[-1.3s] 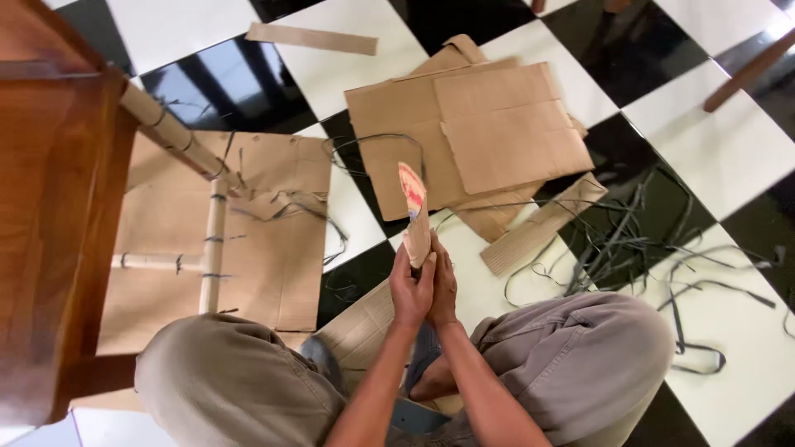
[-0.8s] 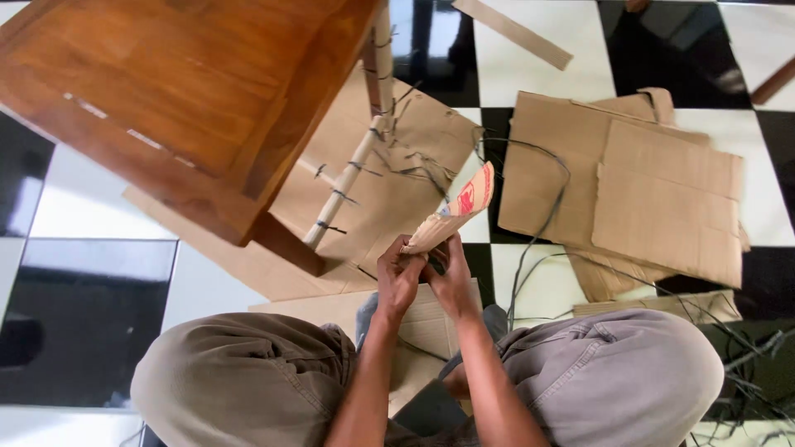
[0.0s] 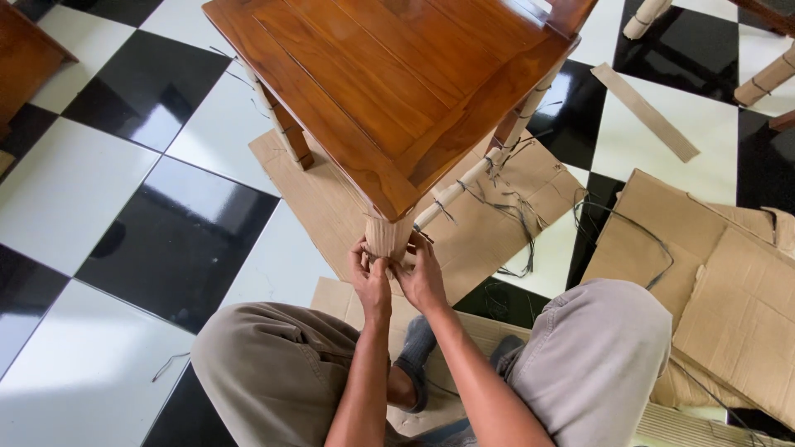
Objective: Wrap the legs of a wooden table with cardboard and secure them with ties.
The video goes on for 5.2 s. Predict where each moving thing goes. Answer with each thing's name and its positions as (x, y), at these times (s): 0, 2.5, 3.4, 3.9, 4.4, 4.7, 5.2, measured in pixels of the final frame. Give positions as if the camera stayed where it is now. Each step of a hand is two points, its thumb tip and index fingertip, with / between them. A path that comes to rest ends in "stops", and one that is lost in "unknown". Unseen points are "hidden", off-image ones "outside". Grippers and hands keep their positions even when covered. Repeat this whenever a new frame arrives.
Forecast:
black plastic tie: (522, 223) (519, 226) (485, 232) (484, 228) (465, 227) (458, 227) (453, 224)
left hand: (391, 260)/(378, 243) (413, 217)/(381, 205) (417, 228)/(357, 214) (416, 221)/(375, 204) (423, 223)/(382, 200) (416, 225)/(355, 207) (410, 234)/(363, 226)
right hand: (386, 259)/(407, 232) (514, 267)/(513, 260) (481, 256)/(482, 261) (482, 235)/(479, 233) (470, 231)/(449, 225) (464, 233)/(443, 227) (460, 235)/(448, 231)

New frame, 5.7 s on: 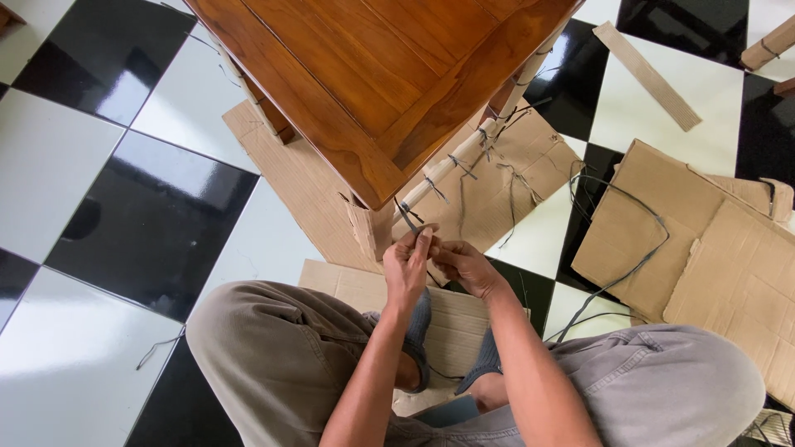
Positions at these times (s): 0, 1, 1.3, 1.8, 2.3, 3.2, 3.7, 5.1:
folded cardboard sleeve: (370, 227) (366, 212) (364, 210) (365, 211) (356, 230) stops
black plastic tie: (416, 232) (423, 217) (420, 212) hidden hidden (327, 224) (348, 240) (362, 236)
left hand: (427, 229)/(440, 230) (396, 216)/(343, 193) (395, 209)/(348, 183) (394, 218)/(359, 187) (340, 203)/(353, 177) (326, 215)/(333, 202) (346, 232)/(346, 213) (362, 247)/(361, 242)
right hand: (433, 249)/(433, 254) (428, 220)/(421, 221) (424, 216)/(418, 217) (384, 211)/(383, 208) (356, 232)/(362, 194) (352, 231)/(368, 205) (373, 224)/(393, 211) (369, 253)/(368, 258)

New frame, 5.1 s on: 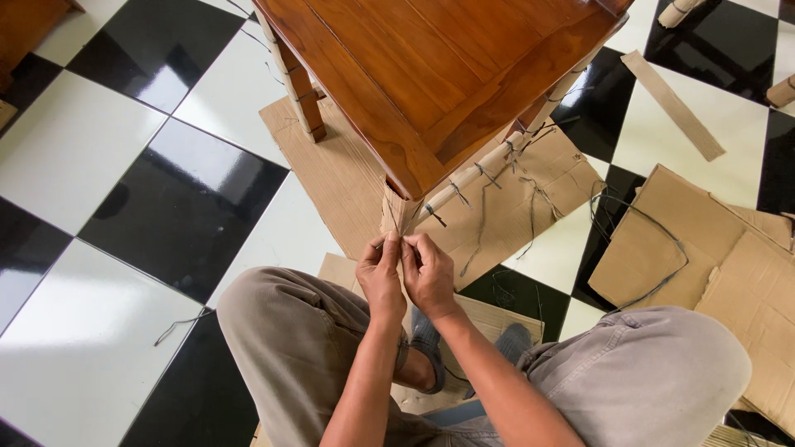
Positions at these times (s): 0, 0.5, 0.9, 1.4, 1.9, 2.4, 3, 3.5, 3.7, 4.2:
black plastic tie: (396, 225) (402, 227) (398, 221) (402, 221) (398, 217) (401, 211) (401, 218) (398, 220) (400, 219) (406, 208)
left hand: (395, 236)/(394, 232) (403, 235)/(402, 236) (407, 244)/(407, 241) (399, 244)/(400, 235) (395, 227)/(396, 227) (394, 216)/(402, 215) (399, 228)/(399, 217) (396, 224)/(396, 228) (391, 216)/(392, 219) (387, 197)/(388, 201)
right hand: (403, 241)/(401, 246) (407, 249)/(407, 259) (395, 226)/(399, 222) (402, 226)/(401, 227) (404, 229)/(400, 226) (403, 225)/(405, 228) (404, 229)/(401, 226) (403, 233)/(400, 228) (409, 229)/(408, 220) (426, 221)/(423, 216)

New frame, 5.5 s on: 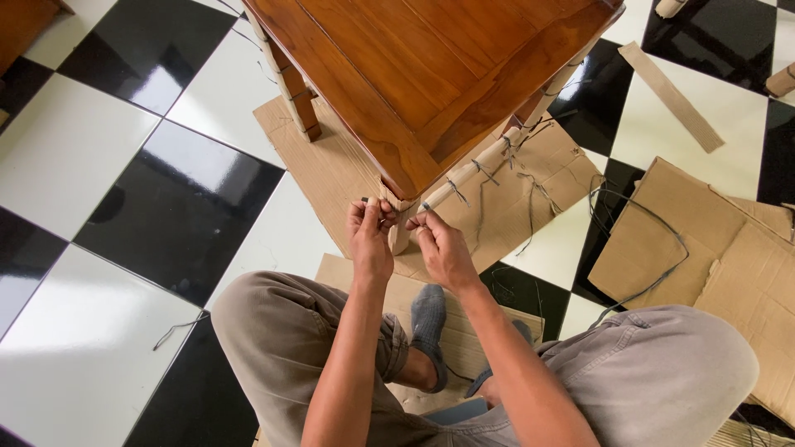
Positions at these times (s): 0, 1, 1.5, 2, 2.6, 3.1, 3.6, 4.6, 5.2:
left hand: (372, 198)/(371, 205) (405, 221)/(403, 222) (399, 213)/(399, 210) (396, 213)/(399, 213) (396, 213)/(399, 211) (396, 216)/(401, 218) (388, 212)/(401, 217) (395, 223)/(398, 217) (397, 219)/(399, 215)
right hand: (423, 231)/(408, 229) (404, 218)/(397, 206) (406, 216)/(398, 209) (405, 217)/(402, 207) (409, 216)/(409, 213) (406, 216)/(402, 211) stops

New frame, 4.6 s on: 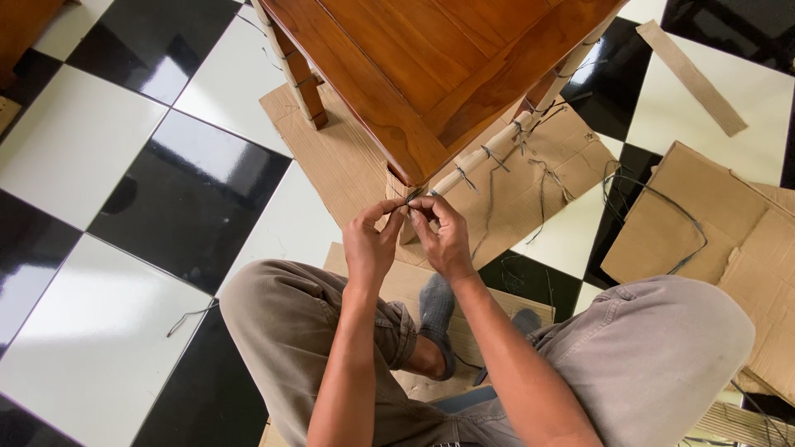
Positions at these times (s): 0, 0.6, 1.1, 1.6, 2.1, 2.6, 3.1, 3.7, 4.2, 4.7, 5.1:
thin gray plastic tie: (491, 209) (491, 209) (491, 209) (491, 209) (491, 209) (491, 209) (491, 209) (491, 209) (491, 209) (493, 205) (457, 226)
left hand: (401, 212)/(404, 206) (403, 208)/(405, 203) (398, 208)/(402, 202) (392, 206)/(396, 199) (407, 211)/(408, 210) (403, 208)/(404, 208) (417, 221)/(420, 221) (442, 260)/(438, 261) (444, 254)/(439, 257) (442, 258)/(438, 258) (428, 247)/(429, 251)
right hand: (411, 211)/(408, 205) (409, 209)/(409, 205) (414, 209)/(414, 208) (413, 221)/(414, 224) (408, 226)/(408, 235) (404, 232)/(405, 238) (446, 250)/(455, 244) (477, 269)/(481, 254) (463, 264)/(468, 248) (477, 261)/(480, 245) (433, 268)/(427, 258)

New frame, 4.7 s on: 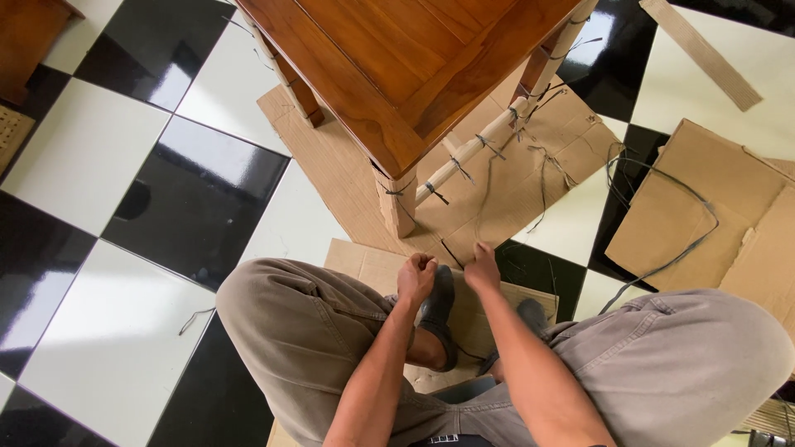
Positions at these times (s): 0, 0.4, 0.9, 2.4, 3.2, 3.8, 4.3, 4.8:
thin gray plastic tie: (483, 205) (443, 230) (459, 226) (402, 208) (395, 223) (388, 228) (373, 237) (375, 245)
left hand: (436, 260)/(433, 260) (421, 251)/(423, 254) (427, 256)/(430, 259) (372, 177)/(377, 176) (362, 210)/(367, 203) (379, 220)/(378, 217) (393, 226)/(394, 228) (392, 228)/(391, 228)
right hand: (473, 261)/(476, 244) (427, 272)/(421, 261) (441, 241)/(436, 252) (413, 185)/(418, 194) (410, 202)/(408, 205) (397, 227)/(392, 226) (385, 242)/(387, 252) (406, 227)/(407, 238)

